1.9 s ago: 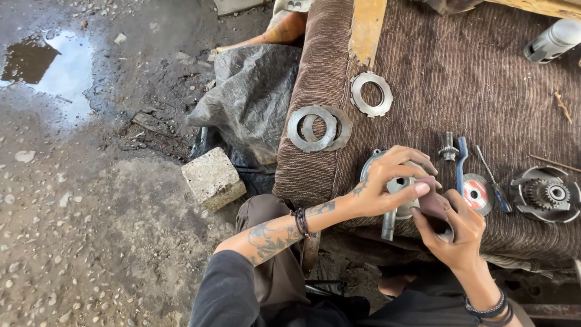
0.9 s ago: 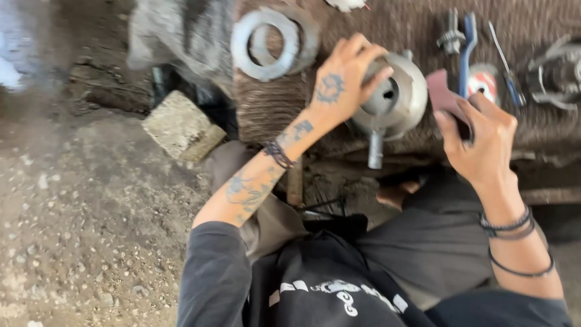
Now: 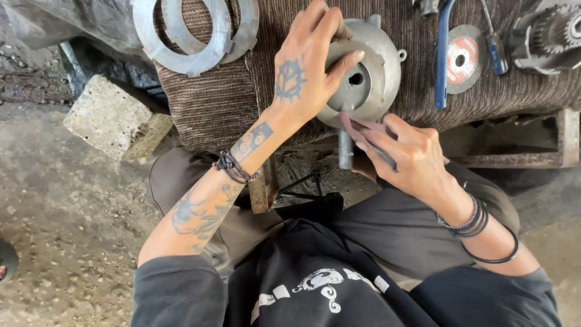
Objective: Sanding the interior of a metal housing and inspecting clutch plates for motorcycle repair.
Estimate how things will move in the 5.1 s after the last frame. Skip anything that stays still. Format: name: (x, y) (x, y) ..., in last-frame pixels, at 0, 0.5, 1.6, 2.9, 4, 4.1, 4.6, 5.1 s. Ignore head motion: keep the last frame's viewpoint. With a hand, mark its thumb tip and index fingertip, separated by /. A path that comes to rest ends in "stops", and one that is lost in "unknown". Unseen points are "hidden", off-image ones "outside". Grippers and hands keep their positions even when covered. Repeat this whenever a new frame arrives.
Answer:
maroon sandpaper sheet: (366, 136) (363, 135) (385, 109) (394, 109) (385, 92) (386, 68) (373, 101) (370, 116)
left hand: (368, 50)/(340, 43) (367, 54)/(338, 45) (367, 55)/(336, 49) (365, 47)/(337, 42) (357, 35)/(332, 40) (355, 35)/(336, 24) (356, 35)/(336, 32) (353, 42)/(335, 48)
right hand: (368, 127)/(362, 116) (368, 126)/(362, 118) (379, 116)/(383, 110) (393, 107)/(391, 93) (379, 80)/(389, 80) (381, 65)/(387, 92) (369, 92)/(381, 117) (369, 106)/(376, 113)

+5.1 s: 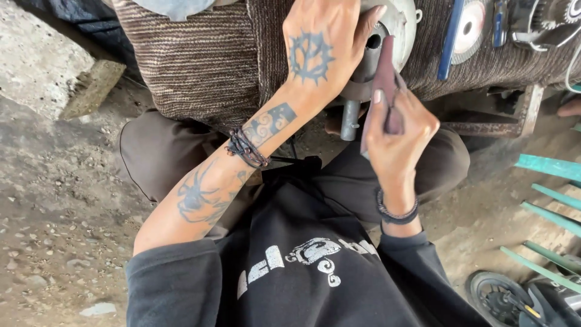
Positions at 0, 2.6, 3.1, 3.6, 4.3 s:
maroon sandpaper sheet: (383, 91) (412, 68) (391, 102) (414, 55) (458, 50)
right hand: (385, 81)/(387, 88) (405, 64)/(405, 102) (394, 86)/(406, 125) (408, 49)/(405, 54) (442, 39)/(440, 29)

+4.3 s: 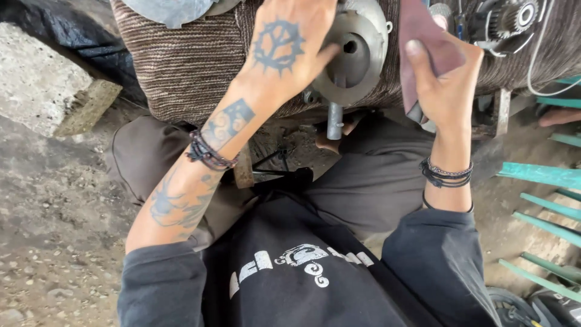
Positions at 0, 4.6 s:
maroon sandpaper sheet: (427, 50) (376, 92)
left hand: (337, 44)/(329, 9) (353, 16)/(336, 3)
right hand: (412, 40)/(410, 34) (371, 86)/(359, 81)

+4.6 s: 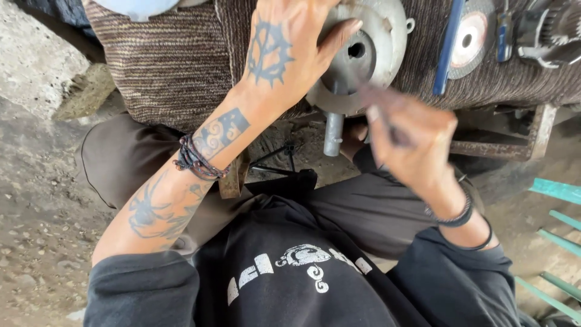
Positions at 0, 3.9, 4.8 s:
maroon sandpaper sheet: (383, 111) (377, 135) (557, 38)
left hand: (362, 19)/(343, 1) (361, 14)/(324, 11) (348, 27)/(323, 19)
right hand: (378, 104)/(365, 96) (378, 97)/(377, 121) unknown

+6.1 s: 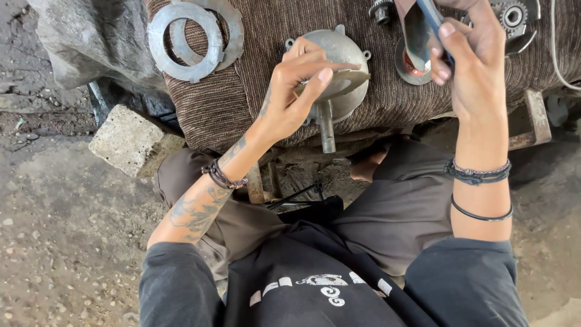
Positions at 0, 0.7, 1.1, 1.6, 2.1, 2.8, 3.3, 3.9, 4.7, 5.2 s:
tabbed steel clutch plate: (332, 82) (314, 60) (321, 63) (330, 68) (327, 72) (339, 89) (340, 89) (336, 92) (303, 67) (298, 65)
blue-handled wire brush: (434, 23) (384, 32) (371, 38) (336, 73) (334, 80) (382, 39) (350, 79) (336, 98) (329, 104) (337, 103)
left hand: (325, 71)/(352, 63) (269, 31)/(304, 28) (267, 36)/(332, 28) (299, 55)/(347, 45) (298, 60)/(347, 48) (315, 64)/(365, 63) (308, 62)/(355, 61) (317, 59)/(369, 45) (244, 55)/(318, 41) (255, 53)/(299, 26)
right hand: (443, 24)/(442, 7) (392, 59)/(384, 64) (362, 62)/(367, 53) (363, 81)/(356, 73) (358, 90)/(352, 78) (391, 60)/(386, 42) (351, 93)/(349, 108) (346, 105)/(338, 98) (337, 104)/(330, 98) (345, 106)/(340, 102)

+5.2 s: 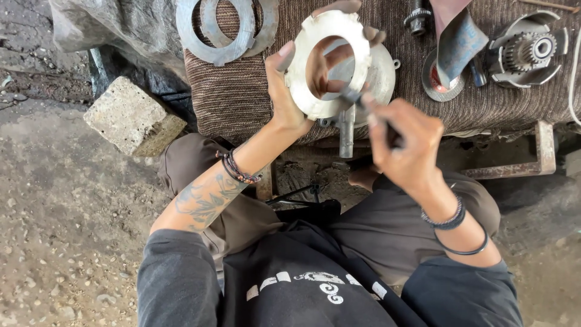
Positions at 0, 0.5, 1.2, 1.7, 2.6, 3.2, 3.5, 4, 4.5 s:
tabbed steel clutch plate: (329, 65) (335, 74) (331, 74) (342, 79) (361, 97) (359, 95) (361, 96) (354, 95) (352, 94)
blue-handled wire brush: (370, 111) (370, 109) (355, 131) (391, 101) (405, 83) (385, 88) (399, 83) (421, 74) (498, 64)
left hand: (288, 46)/(335, 25) (307, 50)/(366, 24) (293, 45)/(349, 32) (312, 52)/(381, 22) (341, 77)/(391, 62) (332, 77)/(373, 55) (346, 78)/(394, 54) (325, 71)/(380, 59) (330, 62)/(390, 26)
right hand: (374, 114)/(369, 109) (376, 111)/(369, 107) (364, 126)/(356, 124) (395, 101)/(387, 99) (403, 89)/(399, 90) (385, 97)/(380, 98) (392, 93)/(390, 105) (425, 80)/(422, 69) (487, 70)/(500, 48)

